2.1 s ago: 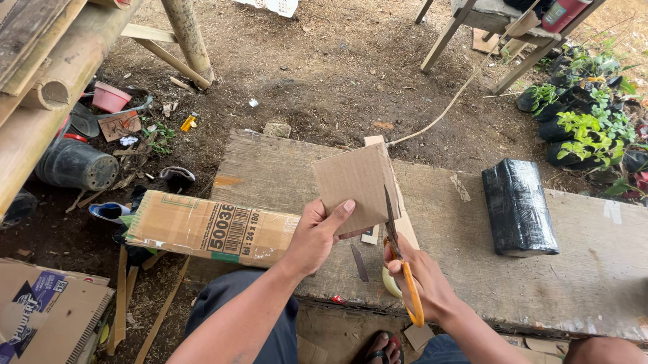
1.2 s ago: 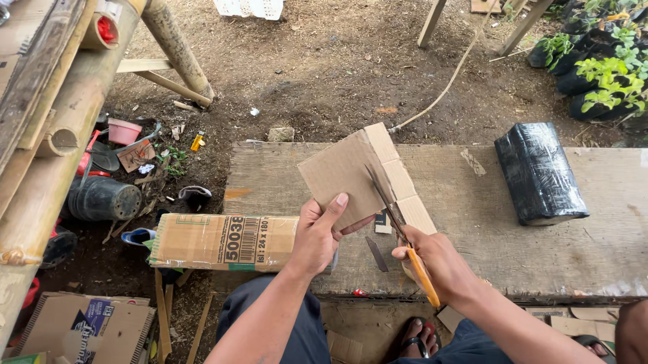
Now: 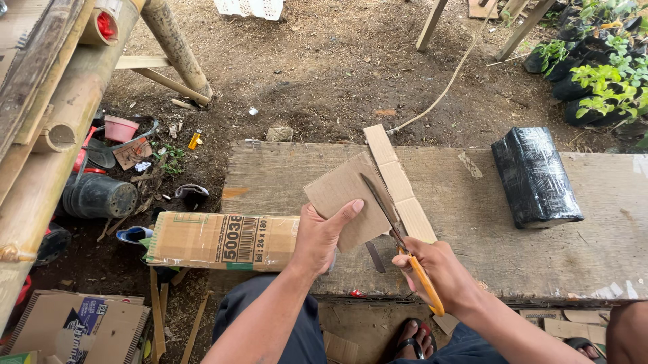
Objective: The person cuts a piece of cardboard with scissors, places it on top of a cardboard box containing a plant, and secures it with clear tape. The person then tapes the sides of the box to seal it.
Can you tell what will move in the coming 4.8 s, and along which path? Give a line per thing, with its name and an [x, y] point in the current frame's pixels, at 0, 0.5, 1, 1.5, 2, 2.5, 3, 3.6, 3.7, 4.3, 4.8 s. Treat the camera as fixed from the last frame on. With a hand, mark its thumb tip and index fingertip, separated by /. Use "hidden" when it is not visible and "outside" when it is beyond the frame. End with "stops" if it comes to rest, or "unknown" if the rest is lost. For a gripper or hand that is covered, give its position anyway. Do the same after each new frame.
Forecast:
square brown cardboard piece: [351, 199] [348, 209] [364, 226] [360, 225] [381, 202] [402, 185] [399, 188] [375, 223] [377, 226] [393, 205] [370, 265]
orange-handled scissors: [404, 248] [405, 249] [418, 244] [413, 239] [458, 201] [458, 200] [450, 200] [458, 198] [465, 194] [485, 187] [443, 204]
long cardboard box with plant: [235, 242] [235, 242] [235, 242] [235, 242] [235, 242] [235, 242] [235, 242] [235, 242] [235, 242] [235, 242] [253, 263]
left hand: [358, 206]/[359, 194] [340, 190]/[345, 186] [361, 201]/[368, 199] [356, 199]/[362, 197] [359, 198]/[369, 190] [375, 212]/[381, 212] [359, 199]/[370, 206] [364, 219]/[364, 196] [358, 226]/[360, 208] [324, 298]/[338, 221] [308, 317]/[299, 235]
right hand: [393, 255]/[413, 269] [392, 259]/[419, 267] [398, 249]/[418, 272] [402, 242]/[415, 266] [413, 223]/[432, 215] [416, 221]/[435, 214] [410, 226]/[431, 220] [417, 227]/[437, 215] [420, 219]/[442, 210] [436, 206]/[455, 197] [408, 239]/[422, 225]

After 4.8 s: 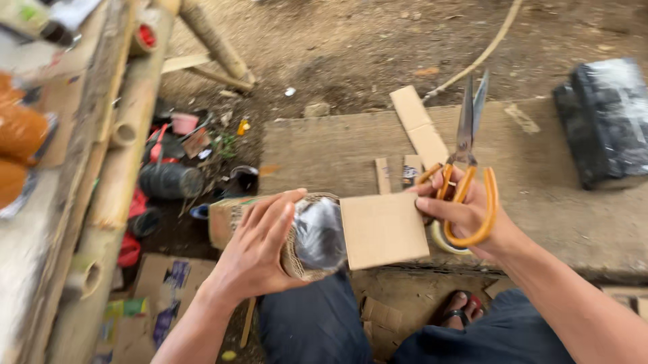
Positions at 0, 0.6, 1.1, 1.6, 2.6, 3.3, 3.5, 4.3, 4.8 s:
square brown cardboard piece: [384, 231] [297, 267] [297, 268] [313, 241] [400, 180] [354, 158] stops
orange-handled scissors: [462, 164] [376, 181] [378, 186] [389, 175] [493, 133] [414, 200] [416, 200] [424, 198] [425, 197]
long cardboard box with plant: [278, 231] [266, 245] [264, 242] [254, 240] [270, 212] stops
left hand: [319, 277]/[292, 200] [281, 312]/[276, 270] [282, 311]/[276, 269] [294, 292]/[276, 240] [395, 190]/[406, 176] [345, 161]/[359, 159] [348, 162]/[362, 160] stops
right hand: [423, 204]/[440, 188] [337, 227]/[353, 209] [334, 238]/[349, 219] [349, 220]/[365, 203] [440, 165]/[459, 152] [389, 218]/[408, 197] [392, 220]/[411, 197] [405, 196]/[423, 203] [406, 194]/[427, 204]

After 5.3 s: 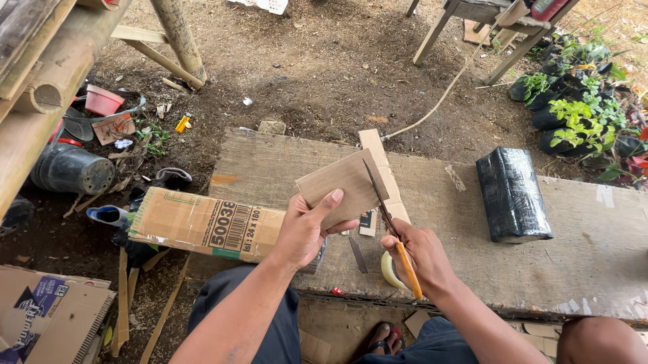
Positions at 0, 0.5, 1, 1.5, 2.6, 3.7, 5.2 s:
square brown cardboard piece: [341, 188] [340, 188] [341, 189] [341, 190] [344, 198] stops
orange-handled scissors: [394, 233] [395, 232] [397, 232] [399, 233] [413, 220] [404, 231] [399, 233]
right hand: [379, 233]/[397, 245] [381, 236]/[402, 247] [383, 234]/[401, 251] [383, 236]/[402, 251] [409, 226]/[407, 243] [392, 240]/[403, 240] [390, 256]/[402, 242]

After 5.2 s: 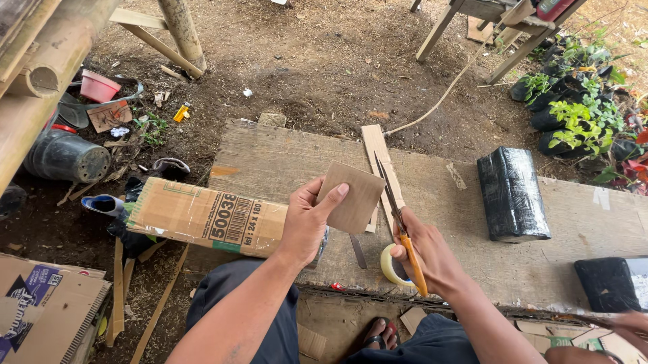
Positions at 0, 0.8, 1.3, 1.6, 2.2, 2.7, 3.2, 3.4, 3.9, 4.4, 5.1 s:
orange-handled scissors: [402, 230] [402, 230] [406, 219] [406, 226] [398, 228] [398, 228] [406, 218] [405, 220] [396, 229] [397, 233] [424, 208]
left hand: [343, 188]/[350, 177] [347, 192]/[355, 183] [344, 201]/[345, 172] [341, 187]/[336, 173] [345, 192]/[346, 184] [346, 194]/[347, 187] [343, 197]/[343, 180] [346, 196]/[338, 170] [348, 196]/[348, 182] [349, 199]/[350, 188] [339, 192]/[327, 163]
right hand: [394, 253]/[404, 239] [394, 251]/[408, 244] [404, 229]/[403, 238] [399, 237]/[403, 235] [382, 245]/[400, 230] [383, 247]/[405, 238] [396, 225]/[405, 234] [396, 230]/[405, 232] [380, 246]/[401, 235] [378, 250]/[403, 242] [412, 205]/[421, 225]

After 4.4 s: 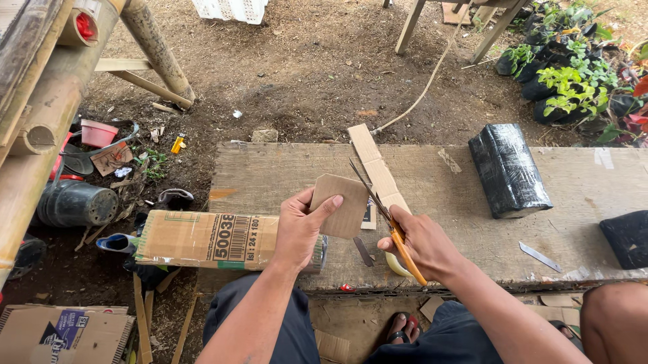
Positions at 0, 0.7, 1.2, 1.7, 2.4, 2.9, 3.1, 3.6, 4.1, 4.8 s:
square brown cardboard piece: [338, 206] [337, 191] [340, 171] [360, 184] [324, 160] [317, 161] [305, 166] [273, 178] [280, 191] [339, 245]
orange-handled scissors: [392, 226] [418, 197] [432, 188] [431, 206] [435, 210] stops
bunch of small cardboard scraps: [370, 215] [370, 215] [370, 215] [370, 215] [370, 215] [370, 215] [333, 208] [338, 200] [367, 199] [336, 359]
left hand: [339, 201]/[340, 190] [329, 196]/[315, 169] [333, 197]/[325, 185] [354, 213]/[334, 170] [321, 191]/[291, 153] [315, 197]/[283, 159] [302, 202]/[269, 163] [272, 213]/[235, 173] [274, 229]/[233, 193] [320, 265]/[316, 228]
right hand: [375, 246]/[401, 234] [405, 197]/[419, 215] [431, 197]/[447, 180] [433, 215]/[441, 202] [375, 201]/[381, 177] [330, 224]/[344, 185] [323, 209]/[331, 176] [316, 207]/[346, 165] [343, 214]/[351, 197] [354, 281]/[347, 233]

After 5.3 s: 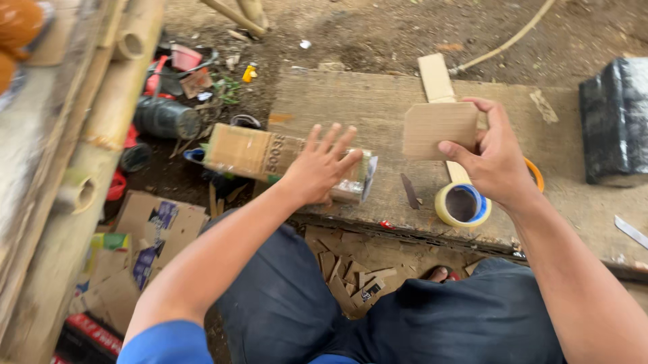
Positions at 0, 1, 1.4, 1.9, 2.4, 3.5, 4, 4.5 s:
square brown cardboard piece: [440, 130] [516, 144] [470, 145] [456, 169] stops
long cardboard box with plant: [289, 162] [349, 149] [329, 144] [346, 108] [362, 126] [342, 150] [336, 142] [336, 137]
left hand: [330, 206]/[367, 147] [357, 215]/[438, 194] [384, 213]/[428, 212] [317, 175]/[385, 184] [375, 240]/[382, 215] [354, 191]/[321, 107] [369, 204]/[298, 112] [314, 198]/[256, 84]
right hand: [443, 144]/[467, 103] [542, 79]/[498, 106] [465, 110]/[470, 105] [351, 163]/[368, 93] [359, 181]/[355, 157] [353, 192]/[358, 115] [360, 206]/[383, 91] [352, 193]/[383, 86]

